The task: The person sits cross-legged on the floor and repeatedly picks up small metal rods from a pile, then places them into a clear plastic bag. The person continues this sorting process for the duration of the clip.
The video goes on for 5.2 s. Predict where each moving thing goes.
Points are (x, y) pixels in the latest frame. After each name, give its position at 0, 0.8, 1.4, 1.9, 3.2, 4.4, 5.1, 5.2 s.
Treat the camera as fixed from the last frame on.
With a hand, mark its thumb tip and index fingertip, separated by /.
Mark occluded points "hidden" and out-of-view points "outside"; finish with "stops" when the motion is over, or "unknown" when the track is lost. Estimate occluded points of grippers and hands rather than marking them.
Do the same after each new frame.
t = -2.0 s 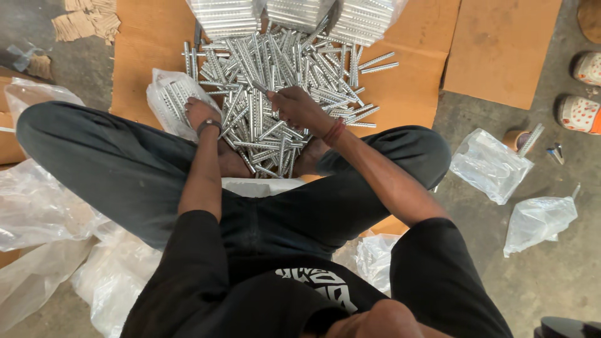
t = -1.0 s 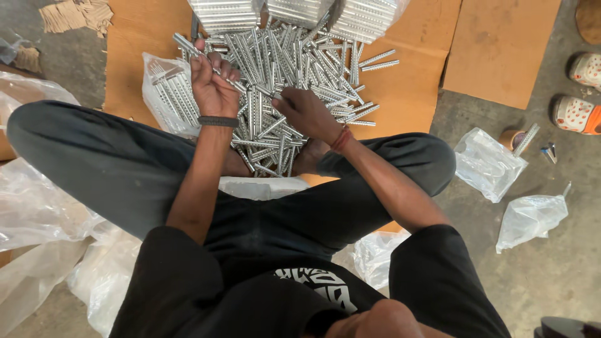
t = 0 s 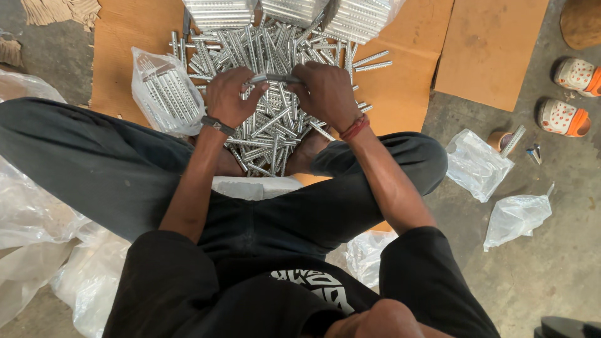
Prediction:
dark metal hand tool: (285, 79) (302, 85) (287, 91) (283, 91) (288, 67) (276, 80) (267, 90) (257, 95)
silver metal rod: (246, 81) (271, 117) hidden hidden hidden hidden hidden hidden
silver metal rod: hidden hidden hidden (169, 69) (248, 99) hidden hidden hidden
silver metal rod: hidden hidden hidden hidden hidden (167, 83) (211, 65) (209, 69)
left hand: (265, 83)/(255, 82) (278, 119)/(268, 112) (196, 98)/(174, 89) (179, 71)/(182, 71) (247, 103)/(249, 92) (166, 70)/(172, 70) (200, 56)/(211, 54) (195, 55)/(205, 60)
right hand: (289, 85)/(296, 83) (308, 91)/(317, 94) (295, 96)/(305, 95) (287, 97)/(297, 94) (300, 78)/(302, 96) (279, 87)/(289, 92) (269, 97)/(280, 101) (264, 102)/(277, 108)

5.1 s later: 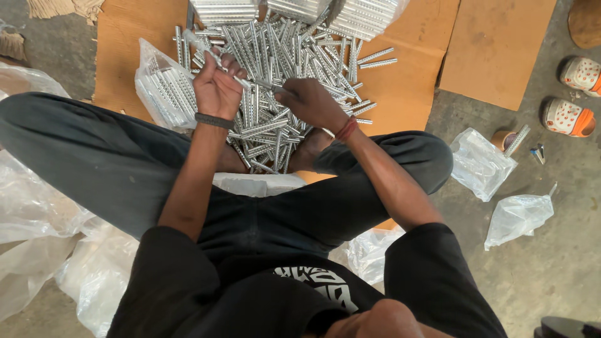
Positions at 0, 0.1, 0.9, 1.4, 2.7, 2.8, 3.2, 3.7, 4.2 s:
dark metal hand tool: (274, 88) (265, 93) (284, 96) (277, 90) (285, 70) (283, 77) (295, 99) (313, 74) (306, 79)
silver metal rod: hidden hidden hidden hidden (253, 74) (250, 77) (271, 100) hidden hidden
left hand: (207, 53)/(218, 51) (202, 52)/(212, 57) (227, 62)/(231, 72) (188, 86)/(167, 83) (268, 75)/(266, 70) (271, 81)/(266, 73) (283, 103)/(272, 105) (238, 80)/(231, 70) (172, 89)/(165, 88)
right hand: (276, 96)/(287, 100) (271, 101)/(283, 106) (288, 96)/(301, 113) (284, 95)/(298, 106) (290, 78)/(293, 71) (292, 85)/(296, 80) (300, 100)/(311, 103) (316, 80)/(324, 80) (310, 84)/(318, 84)

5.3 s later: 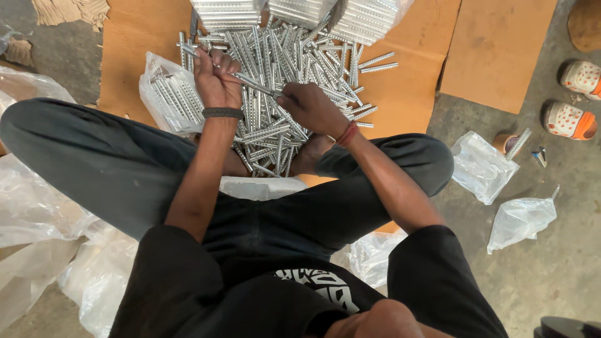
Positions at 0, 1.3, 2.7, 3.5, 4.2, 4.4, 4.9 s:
dark metal hand tool: (276, 94) (284, 71) (289, 83) (277, 99) (290, 85) (291, 103) (296, 97)
silver metal rod: hidden hidden (233, 39) (227, 63) (254, 73) (247, 88) hidden
left hand: (196, 50)/(205, 50) (200, 99)/(180, 97) (242, 38)/(242, 20) (194, 28)/(194, 20) (271, 75)/(262, 79) (275, 95)/(277, 96) (273, 109)/(265, 107)
right hand: (280, 98)/(290, 103) (292, 79)/(293, 98) (288, 83)/(295, 92) (275, 100)/(284, 117) (290, 91)/(299, 91) (290, 108)/(301, 109) (318, 107)/(327, 107)

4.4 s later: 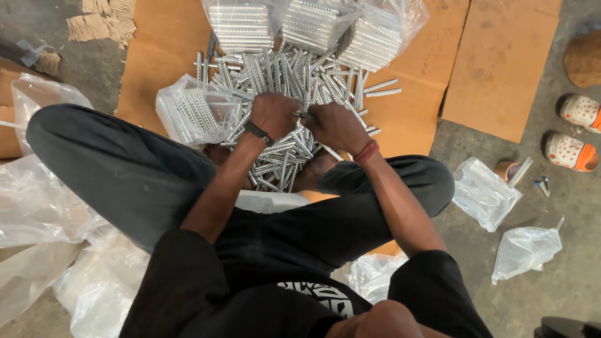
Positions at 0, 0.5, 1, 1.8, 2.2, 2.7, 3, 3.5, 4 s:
dark metal hand tool: (305, 115) (309, 111) (313, 107) (294, 105) (282, 114) (282, 116) (282, 118) (283, 129) (301, 97)
left hand: (289, 109)/(290, 110) (284, 124)/(277, 123) (195, 96)/(188, 95) (246, 74)/(248, 81) (211, 64)/(230, 71) (195, 80)/(215, 83) (190, 81)/(210, 84) (215, 74)/(237, 87) (264, 97)/(259, 98)
right hand: (303, 121)/(314, 122) (330, 121)/(339, 122) (316, 113)/(331, 115) (297, 115)/(310, 117) (288, 121)/(300, 124) (283, 125)/(290, 121) (278, 124)/(288, 125) (279, 128)/(285, 146) (304, 107)/(314, 116)

